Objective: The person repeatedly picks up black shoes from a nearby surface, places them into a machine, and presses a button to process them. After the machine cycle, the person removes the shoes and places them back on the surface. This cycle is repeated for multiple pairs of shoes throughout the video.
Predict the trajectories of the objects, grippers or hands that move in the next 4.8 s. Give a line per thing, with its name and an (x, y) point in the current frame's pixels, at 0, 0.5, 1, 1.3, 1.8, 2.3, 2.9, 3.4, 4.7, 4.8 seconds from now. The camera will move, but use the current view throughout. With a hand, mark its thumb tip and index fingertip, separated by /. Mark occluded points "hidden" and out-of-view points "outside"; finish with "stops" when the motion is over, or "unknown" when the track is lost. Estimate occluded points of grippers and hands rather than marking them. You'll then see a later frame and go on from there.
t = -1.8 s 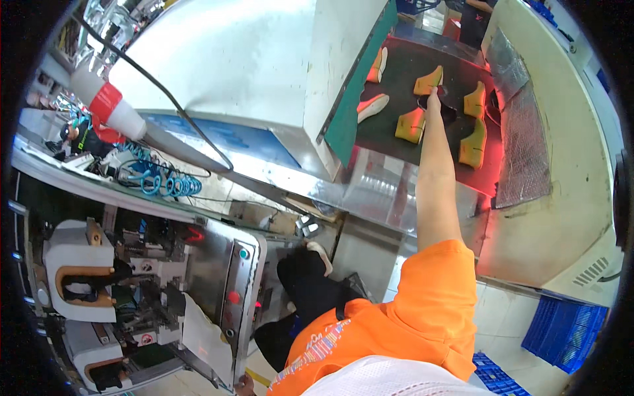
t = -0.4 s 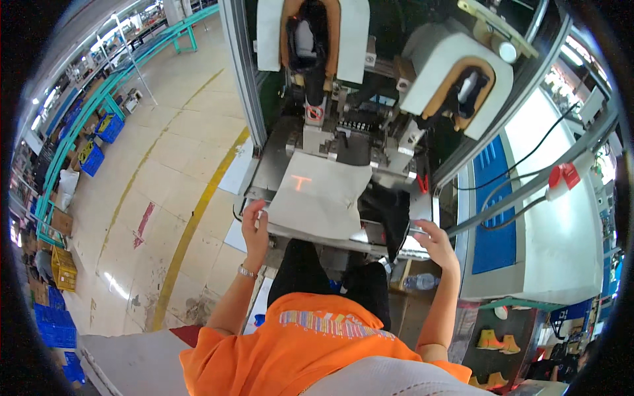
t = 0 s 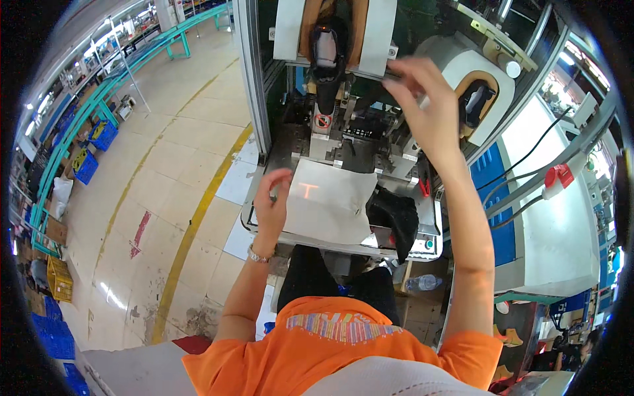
black ankle boot upper: (328, 57) (327, 70) (446, 266) (457, 333) (481, 374) (482, 356) (505, 322) (505, 315) stops
black ankle boot upper: (474, 104) (474, 104) (474, 104) (474, 104) (474, 104) (474, 104) (474, 104) (474, 104) (492, 154) (482, 189)
left hand: (285, 183)/(286, 175) (262, 160)/(261, 146) (439, 248)/(443, 243) (449, 317)/(449, 314) (518, 279)/(528, 273) (514, 286)/(542, 278) (517, 285)/(541, 281) (514, 298)/(534, 286) (449, 226)/(449, 189) (466, 246)/(458, 195)
right hand: (397, 86)/(395, 69) (390, 5)/outside (501, 271)/(522, 255) (439, 359)/(456, 349) (462, 377)/(471, 373) (452, 357)/(469, 356) (490, 310)/(501, 312) (433, 311)/(440, 309) (522, 172)/(527, 165) (513, 206)/(521, 196)

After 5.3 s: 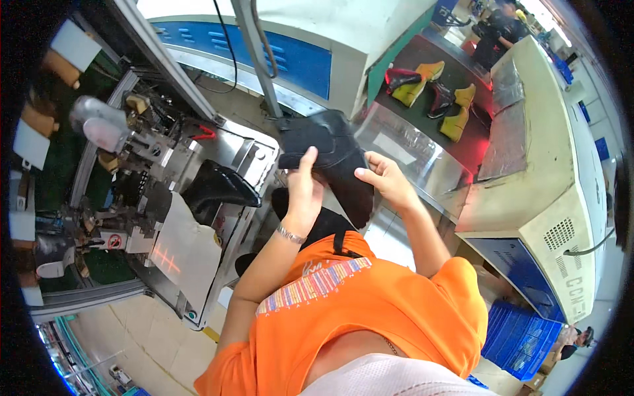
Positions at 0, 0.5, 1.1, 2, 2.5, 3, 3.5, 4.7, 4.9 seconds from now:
black ankle boot upper: (218, 188) (218, 188) (218, 188) (198, 193) (114, 119) (123, 120) (112, 124) (95, 135) (92, 133)
black ankle boot upper: (329, 158) (426, 59) (409, 53) (409, 53) (409, 53) (409, 53) (409, 53) hidden hidden
left hand: (313, 152)/(313, 145) (292, 187)/(292, 180) (248, 222)/(246, 213) (149, 205)/(154, 193) (67, 140)/(77, 133) (114, 158)/(112, 159) (163, 167)/(136, 143) (167, 173)/(138, 145) (173, 169)/(137, 146)
right hand: (361, 168)/(354, 159) (438, 52)/(437, 63) (273, 139)/(270, 142) (175, 151)/(167, 151) (107, 71)/(104, 74) (153, 119)/(148, 129) (155, 127)/(145, 139) (235, 132)/(241, 115) (267, 150)/(275, 128)

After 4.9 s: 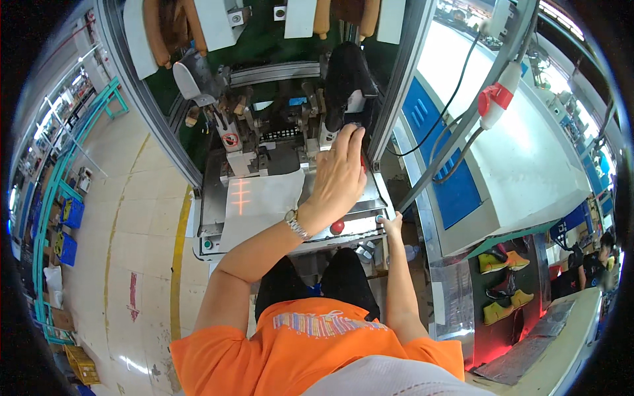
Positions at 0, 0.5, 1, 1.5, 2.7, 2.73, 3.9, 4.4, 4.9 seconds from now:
black ankle boot upper: (348, 82) (339, 56) (340, 49) (342, 62) (351, 68) stops
black ankle boot upper: (501, 287) (501, 287) (501, 287) (501, 287) (501, 287) (507, 285) (303, 217) (203, 230) (193, 102)
left hand: (357, 169)/(361, 131) (341, 128)/(343, 116) (343, 127)/(342, 117) (344, 125)/(343, 113) (241, 239)/(246, 241) (241, 239)/(246, 241) (309, 255)/(308, 218) (219, 192)/(217, 190) (171, 85)/(178, 83)
right hand: (378, 218)/(397, 210) (391, 213)/(402, 213) (393, 211)/(398, 214) (392, 210)/(397, 213) (491, 281)/(489, 282) (493, 281)/(491, 281) (345, 179)/(328, 178) (256, 179)/(274, 180) (225, 69)/(223, 66)

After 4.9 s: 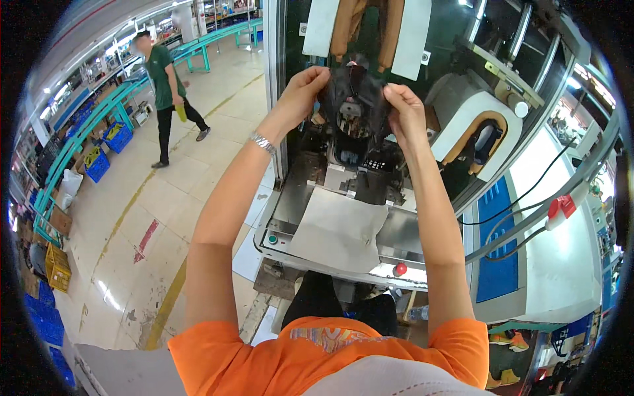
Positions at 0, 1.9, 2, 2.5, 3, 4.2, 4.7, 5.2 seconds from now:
black ankle boot upper: (484, 142) (484, 142) (484, 142) (484, 142) (484, 142) (484, 142) (484, 142) (476, 162)
black ankle boot upper: (355, 109) (349, 95) (347, 97) (354, 87) (350, 83) (359, 93) stops
left hand: (329, 78)/(334, 79) (340, 97)/(347, 91) (334, 105)/(342, 99) (333, 128)/(345, 112) (338, 134)/(345, 117) (263, 230)/(248, 218) (264, 241)/(249, 229) (366, 212)/(371, 199)
right hand: (385, 93)/(384, 88) (355, 140)/(350, 134) (351, 139)/(346, 135) (357, 134)/(353, 136) (356, 138)/(351, 139) (402, 213)/(401, 205) (400, 227)/(399, 222) (502, 185)/(508, 169)

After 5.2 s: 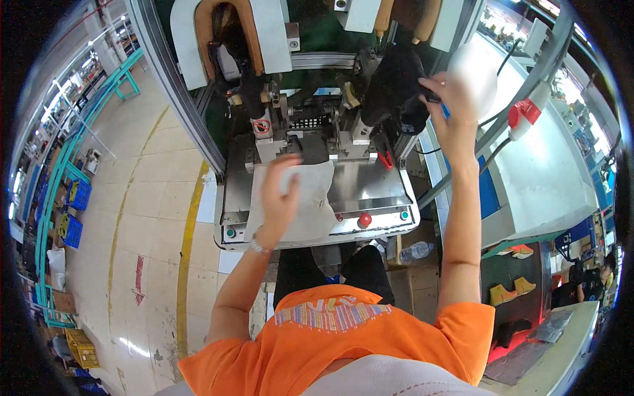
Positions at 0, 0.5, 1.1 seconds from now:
black ankle boot upper: (398, 87) (423, 189) (450, 294)
left hand: (294, 178)/(293, 163) (409, 234)/(406, 204) (396, 269)/(395, 273)
right hand: (434, 103)/(433, 83) (396, 246)/(414, 210) (464, 288)/(466, 285)

